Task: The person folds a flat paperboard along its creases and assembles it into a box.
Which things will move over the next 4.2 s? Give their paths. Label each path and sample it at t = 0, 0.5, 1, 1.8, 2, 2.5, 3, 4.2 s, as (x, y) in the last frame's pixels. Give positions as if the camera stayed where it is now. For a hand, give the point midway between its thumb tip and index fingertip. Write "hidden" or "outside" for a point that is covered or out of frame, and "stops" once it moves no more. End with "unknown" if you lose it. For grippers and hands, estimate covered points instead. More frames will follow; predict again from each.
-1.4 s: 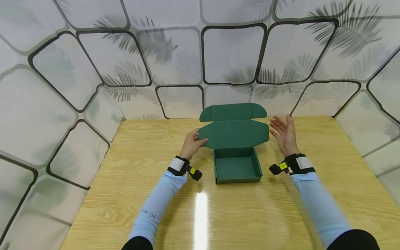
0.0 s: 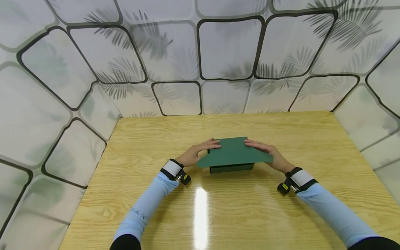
green paperboard box: (233, 154) (230, 162) (229, 162) (229, 152) (231, 150) (229, 139) (230, 139) (228, 145)
left hand: (211, 150) (206, 154) (206, 162) (207, 147) (206, 142) (206, 138) (202, 126) (209, 128)
right hand: (250, 151) (255, 160) (245, 173) (249, 152) (248, 151) (252, 143) (260, 128) (250, 134)

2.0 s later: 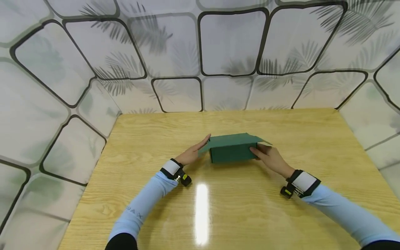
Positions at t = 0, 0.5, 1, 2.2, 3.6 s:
green paperboard box: (233, 149) (230, 138) (231, 137) (229, 143) hidden
left hand: (207, 140) (207, 136) (203, 124) (209, 126) unknown
right hand: (250, 149) (254, 142) (263, 126) (252, 133) unknown

